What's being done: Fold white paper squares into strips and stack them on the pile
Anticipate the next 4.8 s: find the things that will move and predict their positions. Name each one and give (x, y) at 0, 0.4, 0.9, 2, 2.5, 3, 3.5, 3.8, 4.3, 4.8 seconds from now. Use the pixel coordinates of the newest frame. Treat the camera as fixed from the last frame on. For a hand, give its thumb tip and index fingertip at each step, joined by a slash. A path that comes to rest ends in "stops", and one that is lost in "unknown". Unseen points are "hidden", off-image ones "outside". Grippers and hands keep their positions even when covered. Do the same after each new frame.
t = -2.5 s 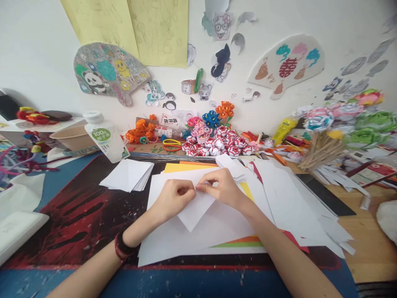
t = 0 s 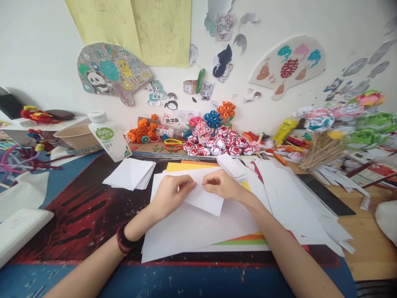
white paper square: (205, 196) (200, 189) (192, 179) (198, 174) (196, 177) (196, 202) (197, 206) (198, 209) (198, 206) (198, 195)
left hand: (194, 183)/(191, 193) (190, 178)/(187, 187) (180, 168)/(178, 176) (198, 184)/(197, 167) (186, 167)/(188, 168) (198, 180)/(196, 183) (201, 185)/(198, 189) (200, 185)/(199, 191) (198, 181)/(198, 186) (193, 176)/(192, 180)
right hand: (206, 188)/(208, 193) (210, 185)/(212, 190) (216, 179)/(218, 183) (208, 171)/(214, 177) (210, 167)/(208, 170) (202, 185)/(199, 188) (202, 186)/(200, 189) (202, 187)/(199, 190) (202, 183)/(201, 185) (204, 180)/(203, 180)

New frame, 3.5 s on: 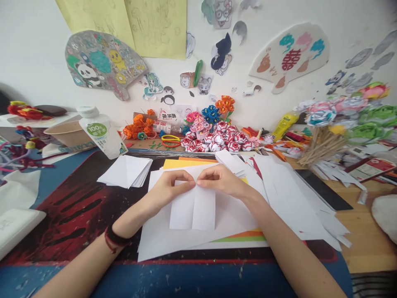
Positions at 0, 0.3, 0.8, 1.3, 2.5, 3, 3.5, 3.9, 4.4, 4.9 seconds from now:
white paper square: (194, 204) (195, 207) (195, 204) (195, 192) (197, 194) (198, 195) (197, 198) (198, 197) (198, 191) (195, 187)
left hand: (197, 182)/(195, 187) (197, 183)/(196, 188) (195, 178)/(195, 184) (189, 174)/(189, 177) (191, 177)/(189, 180) (191, 178)/(190, 181) (192, 179)/(190, 182) (192, 179)/(191, 181) (191, 176)/(190, 175) (190, 174)/(189, 176)
right hand: (199, 183)/(197, 187) (198, 185)/(196, 187) (199, 180)/(198, 183) (202, 177)/(200, 177) (201, 179)/(208, 182) (199, 178)/(198, 179) (199, 181)/(200, 182) (199, 181)/(202, 183) (200, 173)/(199, 174) (200, 180)/(198, 176)

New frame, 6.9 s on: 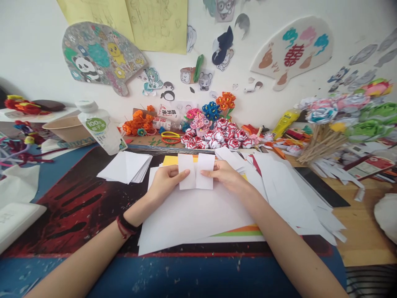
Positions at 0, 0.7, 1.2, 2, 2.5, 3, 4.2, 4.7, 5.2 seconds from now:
white paper square: (196, 172) (196, 170) (194, 170) (194, 167) (194, 169) (194, 169) (235, 146) (232, 157) (231, 158)
left hand: (191, 172)/(187, 178) (189, 172)/(185, 177) (190, 171)/(186, 180) (188, 172)/(184, 175) (191, 175)/(182, 179) (188, 174)/(183, 180) (169, 158)/(167, 157) (165, 159)/(163, 162) unknown
right hand: (201, 174)/(199, 169) (202, 179)/(201, 171) (199, 170)/(199, 181) (194, 177)/(198, 175) (196, 176)/(209, 180) (198, 176)/(209, 180) (241, 151)/(242, 149) (238, 157)/(237, 156) (241, 154)/(241, 157)

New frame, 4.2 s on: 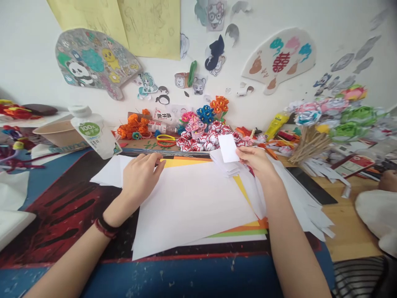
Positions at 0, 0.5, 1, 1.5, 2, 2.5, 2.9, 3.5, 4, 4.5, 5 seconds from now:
white paper square: (228, 148) (226, 159) stops
white paper square: (112, 171) (112, 171) (112, 171) (110, 170) (179, 164) (184, 166) (186, 164) (191, 161) (186, 160) (186, 160) (191, 160)
right hand: (234, 152)/(235, 151) (232, 159)/(231, 158) (235, 156)/(235, 158) (236, 150)/(234, 152) (196, 173)/(194, 170) (200, 164)/(202, 169) (202, 162)/(205, 169) (205, 158)/(207, 165) (207, 158)/(212, 166) (208, 157)/(213, 166) (210, 156)/(214, 163)

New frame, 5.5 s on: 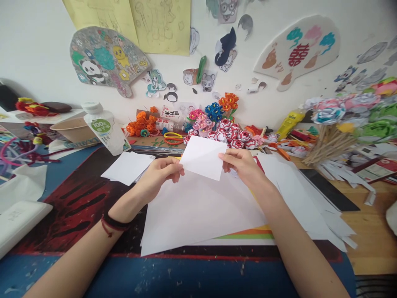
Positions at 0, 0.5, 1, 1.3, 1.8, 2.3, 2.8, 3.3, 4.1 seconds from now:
white paper square: (203, 158) (205, 158) (205, 158) (204, 160) (195, 171) (197, 176) (193, 177) (196, 177) (191, 169)
left hand: (184, 165)/(181, 173) (182, 161)/(180, 173) (181, 159)/(182, 173) (183, 160)/(184, 170) (184, 171)/(181, 168) (193, 169)/(189, 170) (196, 172)/(191, 174) (198, 174)/(201, 179) (193, 170)/(191, 174)
right hand: (220, 155)/(223, 163) (222, 154)/(224, 162) (222, 154)/(226, 162) (219, 157)/(223, 164) (201, 168)/(201, 169) (201, 171)/(197, 172) (202, 177)/(198, 177) (204, 169)/(203, 174) (195, 189)/(190, 182)

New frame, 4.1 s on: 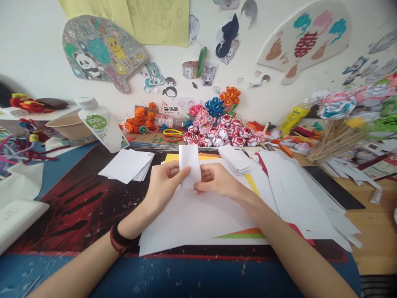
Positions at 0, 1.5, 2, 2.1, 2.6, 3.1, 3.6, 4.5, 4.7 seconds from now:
white paper square: (190, 167) (193, 174) (193, 175) (192, 175) (194, 176) (195, 177) (196, 186) (201, 189) (202, 187)
left hand: (192, 168)/(190, 172) (195, 169)/(194, 174) (195, 171)/(194, 173) (195, 171)/(193, 173) (197, 172)/(193, 177) (197, 173)/(193, 178) (193, 167)/(189, 173) (190, 165)/(186, 181) (191, 167)/(186, 184)
right hand: (194, 188)/(190, 180) (201, 169)/(201, 173) (201, 171)/(202, 176) (201, 171)/(202, 176) (203, 167)/(204, 173) (204, 165)/(204, 174) (204, 168)/(204, 178) (205, 169)/(208, 180) (206, 167)/(209, 178)

